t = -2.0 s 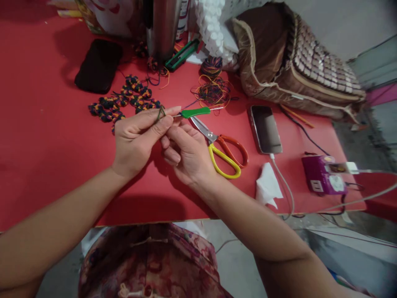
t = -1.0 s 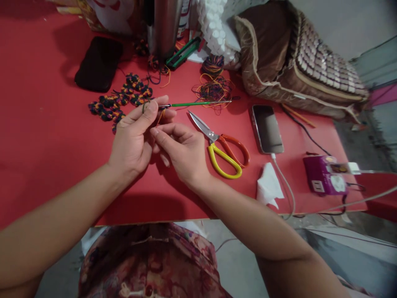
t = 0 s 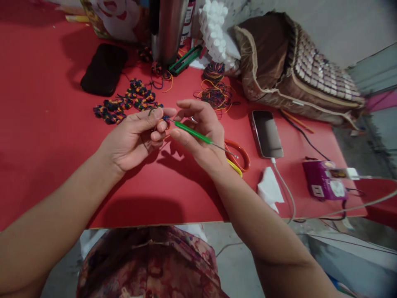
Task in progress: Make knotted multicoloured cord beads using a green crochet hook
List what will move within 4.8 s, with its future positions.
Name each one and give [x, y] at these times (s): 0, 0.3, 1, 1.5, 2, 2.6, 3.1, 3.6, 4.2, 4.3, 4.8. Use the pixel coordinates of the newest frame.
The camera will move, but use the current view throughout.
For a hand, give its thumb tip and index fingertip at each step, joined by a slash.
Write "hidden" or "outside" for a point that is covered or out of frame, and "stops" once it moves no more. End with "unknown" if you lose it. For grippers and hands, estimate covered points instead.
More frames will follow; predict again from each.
green-handled crochet hook: [193, 133] [198, 144] [204, 143] [202, 148] [211, 136] [215, 138] [203, 148] [189, 142] [200, 135] [203, 133] [210, 132]
multicoloured cord with knotted bead: [166, 120] [172, 125] [176, 122] [175, 127] [174, 129] [170, 123] [170, 120] [169, 115] [169, 115] [170, 117] [170, 119]
left hand: [170, 108]/[171, 112] [174, 112]/[166, 131] [181, 115]/[183, 113] [176, 122]/[182, 107] [174, 126]/[182, 104] [171, 113]/[176, 99] [170, 112]/[171, 95] [170, 112]/[171, 94] [160, 106]/[169, 89] [157, 97]/[171, 92] [167, 96]/[169, 91]
right hand: [166, 130]/[177, 112] [172, 134]/[166, 120] [177, 123]/[176, 125] [176, 128]/[175, 130] [185, 124]/[186, 131] [186, 120]/[184, 132] [172, 136]/[166, 135] [175, 140]/[163, 120] [183, 133]/[178, 121] [186, 131]/[181, 121] [194, 126]/[189, 124]

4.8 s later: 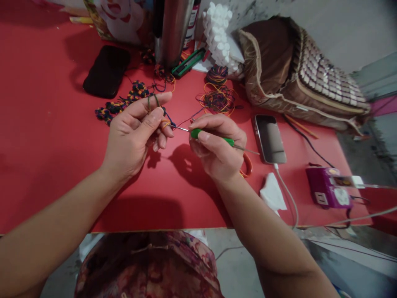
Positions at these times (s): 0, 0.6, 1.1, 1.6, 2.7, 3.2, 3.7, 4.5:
green-handled crochet hook: [213, 138] [190, 146] [194, 147] [215, 136] [207, 147] [184, 152] [211, 140] [208, 134]
multicoloured cord with knotted bead: [172, 124] [171, 118] [173, 121] [170, 125] [170, 122] [171, 123] [172, 125] [175, 138]
left hand: [169, 101]/[172, 97] [178, 115]/[171, 99] [179, 116]/[176, 92] [174, 116]/[174, 103] [176, 116]/[171, 97] [176, 117]/[171, 99] [174, 119]/[175, 99] [176, 134]/[186, 116]
right hand: [197, 132]/[191, 129] [175, 143]/[166, 129] [178, 140]/[173, 131] [196, 129]/[192, 129] [188, 140]/[178, 137] [170, 142]/[160, 130] [190, 129]/[185, 130] [193, 127]/[193, 132]

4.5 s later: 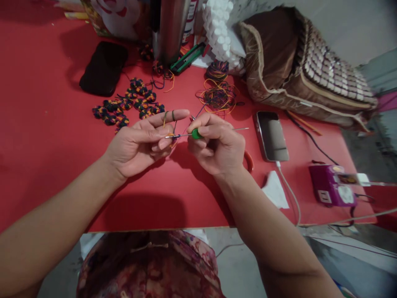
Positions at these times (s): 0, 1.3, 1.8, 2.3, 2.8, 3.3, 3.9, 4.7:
green-handled crochet hook: [208, 132] [187, 145] [196, 142] [207, 138] [213, 135] [215, 136] [211, 132] [222, 132]
multicoloured cord with knotted bead: [174, 137] [171, 126] [161, 119] [155, 119] [157, 139] [162, 145] [177, 139] [173, 131]
left hand: [174, 132]/[185, 114] [169, 118]/[173, 97] [159, 114]/[170, 96] [151, 110]/[168, 93] [157, 132]/[183, 117] [162, 137]/[186, 125] [180, 135]/[189, 122] [180, 122]/[182, 108]
right hand: [192, 125]/[191, 130] [173, 138]/[165, 125] [178, 136]/[171, 122] [191, 131]/[180, 124] [203, 126]/[194, 134] [206, 127]/[198, 136] [200, 121]/[193, 132] [204, 121]/[199, 129]

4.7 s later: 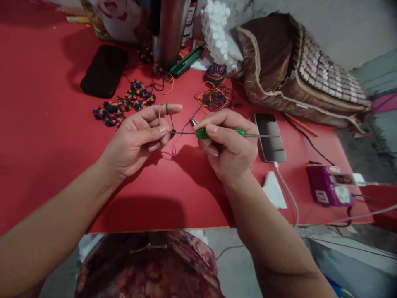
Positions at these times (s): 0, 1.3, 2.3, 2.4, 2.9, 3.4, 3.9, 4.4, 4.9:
green-handled crochet hook: [220, 133] [215, 132] [220, 137] [217, 141] [212, 144] [191, 149] [188, 154] [217, 136] [207, 134]
multicoloured cord with knotted bead: [172, 132] [169, 129] [174, 136] [172, 135] [170, 131] [169, 123] [174, 128] [171, 129] [174, 134]
left hand: [180, 124]/[181, 110] [169, 121]/[175, 106] [176, 128]/[182, 115] [178, 124]/[179, 112] [177, 121]/[175, 109] [172, 118]/[172, 106] [181, 119]/[176, 104] [174, 127]/[178, 113] [175, 133]/[182, 118]
right hand: [203, 122]/[198, 130] [201, 118]/[197, 125] [199, 128]/[195, 134] [197, 131]/[191, 133] [194, 134]/[182, 138] [177, 142]/[162, 135] [174, 141]/[165, 135] [197, 125]/[193, 130] [194, 120]/[191, 127]

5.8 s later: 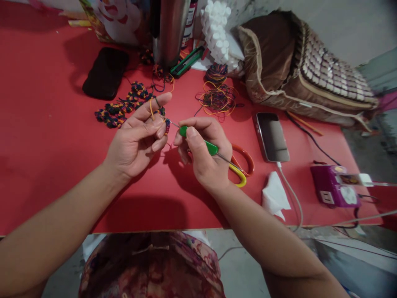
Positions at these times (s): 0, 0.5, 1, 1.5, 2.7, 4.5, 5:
green-handled crochet hook: [199, 142] [193, 145] [195, 154] [203, 153] [203, 140] hidden [202, 141]
multicoloured cord with knotted bead: [167, 125] [171, 133] [171, 129] [172, 130] [164, 124] [157, 123] [169, 126]
left hand: [168, 115]/[172, 100] [170, 122]/[175, 107] [172, 123]/[175, 108] [171, 125]/[177, 104] [156, 119]/[170, 90] [149, 119]/[167, 94] [164, 123]/[176, 100]
right hand: [186, 125]/[180, 125] [172, 137]/[168, 130] [167, 144]/[170, 138] [178, 139]/[176, 135] [186, 133]/[176, 126] unknown

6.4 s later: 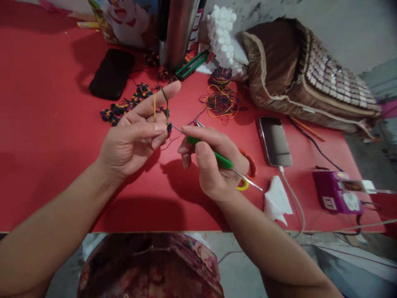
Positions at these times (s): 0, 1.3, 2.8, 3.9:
green-handled crochet hook: [210, 152] [191, 158] [193, 159] [197, 157]
left hand: [171, 125]/[177, 87] [174, 120]/[177, 96] [172, 119]/[173, 76] [161, 117]/[167, 81]
right hand: [192, 149]/[182, 128] [179, 149]/[166, 132] [175, 153]/[164, 134] [186, 153]/[169, 133]

